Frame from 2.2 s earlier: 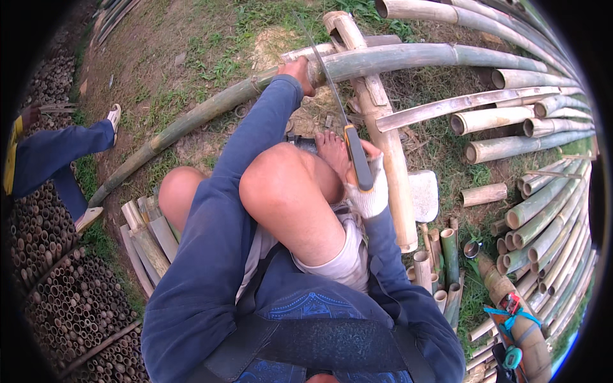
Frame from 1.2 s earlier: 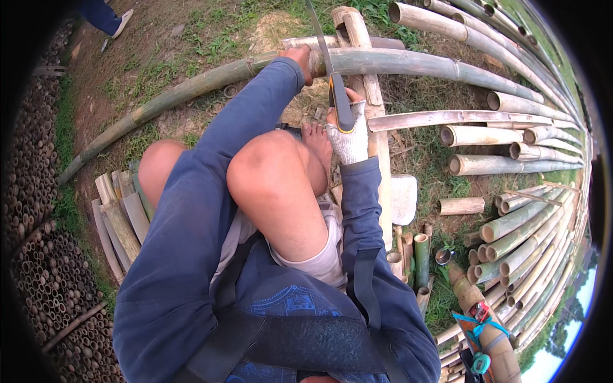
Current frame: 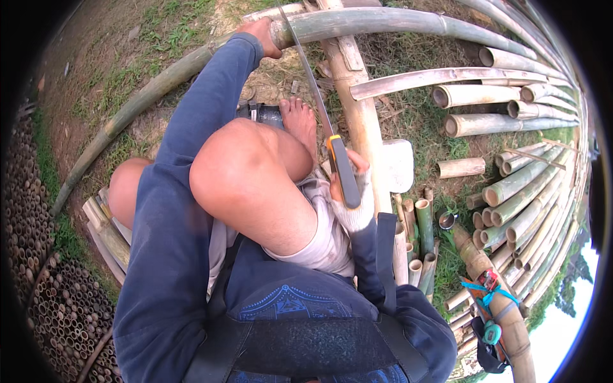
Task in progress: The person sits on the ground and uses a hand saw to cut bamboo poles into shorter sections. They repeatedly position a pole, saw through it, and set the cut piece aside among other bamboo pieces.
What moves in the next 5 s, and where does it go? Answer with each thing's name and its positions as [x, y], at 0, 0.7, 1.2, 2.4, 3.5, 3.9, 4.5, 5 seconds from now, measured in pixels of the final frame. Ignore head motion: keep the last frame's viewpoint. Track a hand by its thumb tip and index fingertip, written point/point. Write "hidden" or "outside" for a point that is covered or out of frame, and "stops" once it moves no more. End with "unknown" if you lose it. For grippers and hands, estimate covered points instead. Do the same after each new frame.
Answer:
hand saw with black and yellow handle: [328, 129] [333, 140] [333, 158] [313, 84] [306, 61] [331, 149] [324, 107] [329, 120]
right hand: [329, 170]/[345, 148] [337, 181]/[348, 158] [341, 201]/[354, 182] [324, 131]/[333, 107] [311, 109]/[323, 85] [339, 185]/[350, 166] [336, 154]/[342, 132] [342, 171]/[348, 150]

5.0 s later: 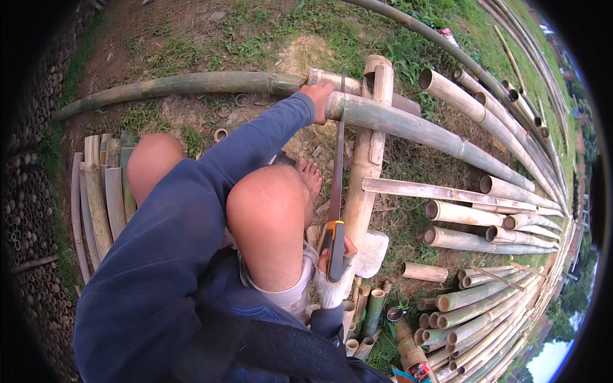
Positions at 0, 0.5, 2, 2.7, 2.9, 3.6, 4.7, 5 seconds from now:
hand saw with black and yellow handle: [336, 196] [331, 214] [329, 212] [334, 188] [342, 126] [341, 130] [334, 188] [331, 183]
right hand: [328, 242]/[341, 227] [322, 253]/[337, 238] [319, 245]/[336, 233] [325, 224]/[339, 209] [328, 167]/[342, 155] [328, 170]/[343, 155] [317, 217]/[334, 201] [312, 216]/[328, 200]

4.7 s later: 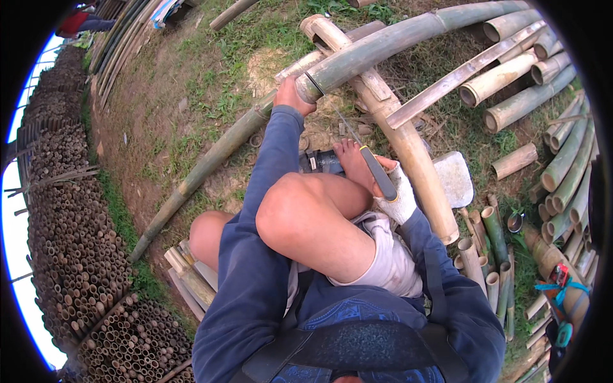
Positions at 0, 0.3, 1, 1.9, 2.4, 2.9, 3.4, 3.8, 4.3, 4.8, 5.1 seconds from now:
hand saw with black and yellow handle: [364, 149] [359, 146] [348, 129] [382, 176] [369, 153] [345, 121] [336, 108] stops
short bamboo offcut: [305, 89] [304, 88] [304, 88] [310, 91] [308, 89] [298, 95] [305, 116] [361, 153] [470, 268] [493, 311] [493, 311]
left hand: [314, 104]/[295, 77] [313, 104]/[295, 76] [313, 103]/[296, 78] [317, 105]/[299, 78] [316, 104]/[298, 79] [310, 111]/[288, 84] [317, 132]/[313, 109] [347, 142]/[354, 148] [324, 61]/[310, 48] [338, 89]/[324, 52] [337, 95]/[325, 55]
right hand: [375, 183]/[377, 159] [371, 186]/[373, 162] [362, 168]/[366, 146] [387, 207]/[392, 186] [378, 188]/[382, 166] [359, 160]/[362, 136] [358, 172]/[358, 147] [360, 161]/[364, 140] [479, 273]/[477, 267] [479, 290]/[482, 291] [447, 236]/[460, 232]

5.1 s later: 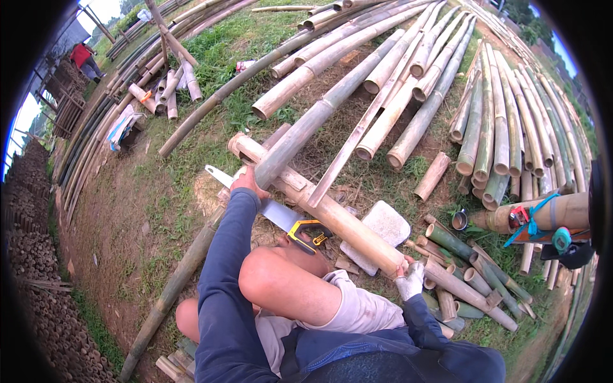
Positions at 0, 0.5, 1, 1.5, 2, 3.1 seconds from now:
thick grey-green bamboo pole: [324, 107] [287, 127] [224, 207] [164, 330] [137, 310] [224, 372]
left hand: [268, 198]/[251, 167] [204, 249]/[185, 210] [133, 353]/[112, 336] unknown
right hand: [404, 269]/[414, 259] [351, 199]/[353, 187] [322, 107]/[299, 112] [254, 144]/[220, 154] [147, 316]/[145, 306] outside

